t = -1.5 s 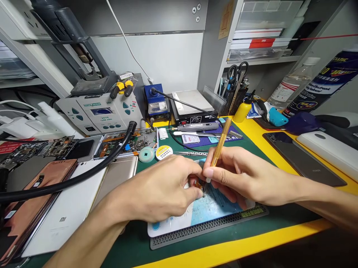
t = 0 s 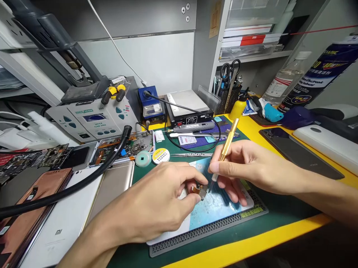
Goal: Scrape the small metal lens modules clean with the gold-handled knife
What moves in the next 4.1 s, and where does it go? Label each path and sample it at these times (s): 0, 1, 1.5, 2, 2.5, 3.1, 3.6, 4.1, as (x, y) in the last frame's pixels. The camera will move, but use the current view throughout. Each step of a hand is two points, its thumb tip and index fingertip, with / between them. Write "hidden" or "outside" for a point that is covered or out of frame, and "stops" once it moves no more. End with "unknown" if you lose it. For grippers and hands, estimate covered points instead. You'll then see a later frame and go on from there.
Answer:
gold-handled craft knife: (224, 153) (224, 158) (222, 159) (225, 158) (226, 161) (225, 158) (220, 156) (219, 157)
left hand: (196, 193)/(208, 192) (194, 194)/(197, 194) (190, 195)/(198, 192) (191, 196)/(199, 194) (195, 192)/(198, 195) (194, 193)/(201, 195) (194, 192)/(198, 198) (194, 192)/(200, 196)
right hand: (209, 174)/(222, 183) (204, 183)/(216, 192) (199, 182)/(213, 188) (201, 180)/(212, 186) (201, 186)/(216, 189) (200, 182)/(212, 184) (197, 183)/(209, 185) (198, 180)/(210, 180)

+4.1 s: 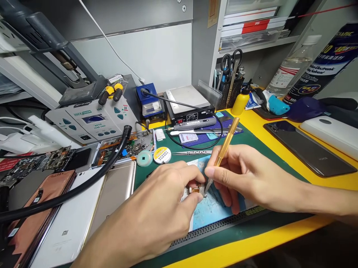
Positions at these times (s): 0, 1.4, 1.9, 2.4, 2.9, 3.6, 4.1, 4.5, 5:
gold-handled craft knife: (222, 155) (218, 153) (214, 154) (215, 153) (214, 153) (211, 155) stops
left hand: (196, 191)/(203, 195) (201, 192)/(206, 191) (200, 192)/(204, 196) (201, 192)/(207, 193) (200, 191)/(203, 197) (199, 192)/(203, 199) (200, 194)/(208, 198) (201, 193)/(200, 206) (201, 195)/(207, 205)
right hand: (200, 180)/(213, 179) (199, 177)/(210, 176) (198, 179)/(208, 176) (197, 179)/(208, 177) (197, 179)/(207, 177) (198, 180)/(206, 177) (198, 180)/(209, 179) (196, 181)/(208, 179) (201, 191)/(209, 185)

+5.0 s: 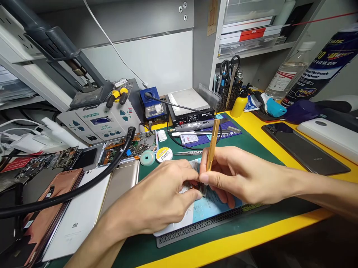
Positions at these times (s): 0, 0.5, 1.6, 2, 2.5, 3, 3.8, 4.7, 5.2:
gold-handled craft knife: (211, 155) (228, 168) (218, 154) stops
left hand: (201, 191)/(206, 200) (197, 190)/(196, 200) (194, 187)/(197, 190) (194, 189)/(196, 191) (194, 187)/(196, 191) (193, 188)/(196, 192) (194, 187)/(199, 189) (197, 189)/(199, 191) (197, 189)/(200, 192)
right hand: (201, 187)/(208, 181) (211, 194)/(212, 199) (201, 182)/(210, 176) (201, 183)/(211, 177) (202, 187)/(211, 181) (200, 187)/(211, 180) (201, 177)/(211, 172) (199, 176)/(210, 174) (200, 179)/(210, 176)

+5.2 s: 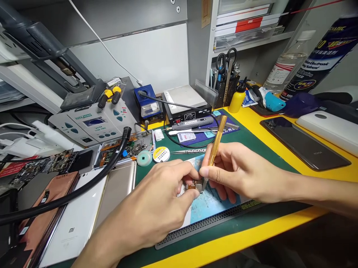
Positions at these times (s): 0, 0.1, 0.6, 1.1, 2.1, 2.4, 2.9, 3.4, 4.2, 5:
gold-handled craft knife: (214, 152) (214, 152) (214, 151) (212, 151) (216, 153) (222, 157) (221, 160) (227, 155) (225, 152) (237, 145)
left hand: (194, 189)/(197, 192) (195, 188)/(198, 191) (195, 188)/(199, 192) (192, 188)/(197, 192) (191, 189)/(198, 192) (190, 189)/(197, 192) (192, 188)/(195, 193) (192, 185)/(197, 188) (189, 185)/(197, 180) (197, 204)/(200, 208)
right hand: (197, 179)/(207, 175) (196, 179)/(206, 175) (196, 177)/(207, 173) (193, 177)/(206, 177) (197, 180)/(209, 184) (197, 179)/(210, 186) (197, 183)/(209, 191) (204, 171)/(221, 182) (204, 177)/(219, 185) (214, 162)/(220, 167)

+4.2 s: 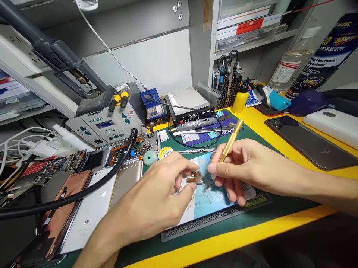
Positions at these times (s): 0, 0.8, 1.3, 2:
gold-handled craft knife: (226, 151) (237, 144) (235, 144) (239, 143)
left hand: (192, 182)/(200, 178) (199, 200)/(203, 203) (202, 222)/(210, 195) (205, 224)/(208, 194)
right hand: (206, 174)/(221, 183) (215, 160)/(222, 165) (215, 159)/(223, 165) (216, 163)/(222, 166)

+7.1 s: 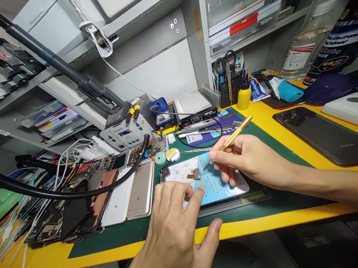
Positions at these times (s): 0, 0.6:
left hand: (205, 219)/(204, 190) (219, 219)/(217, 190)

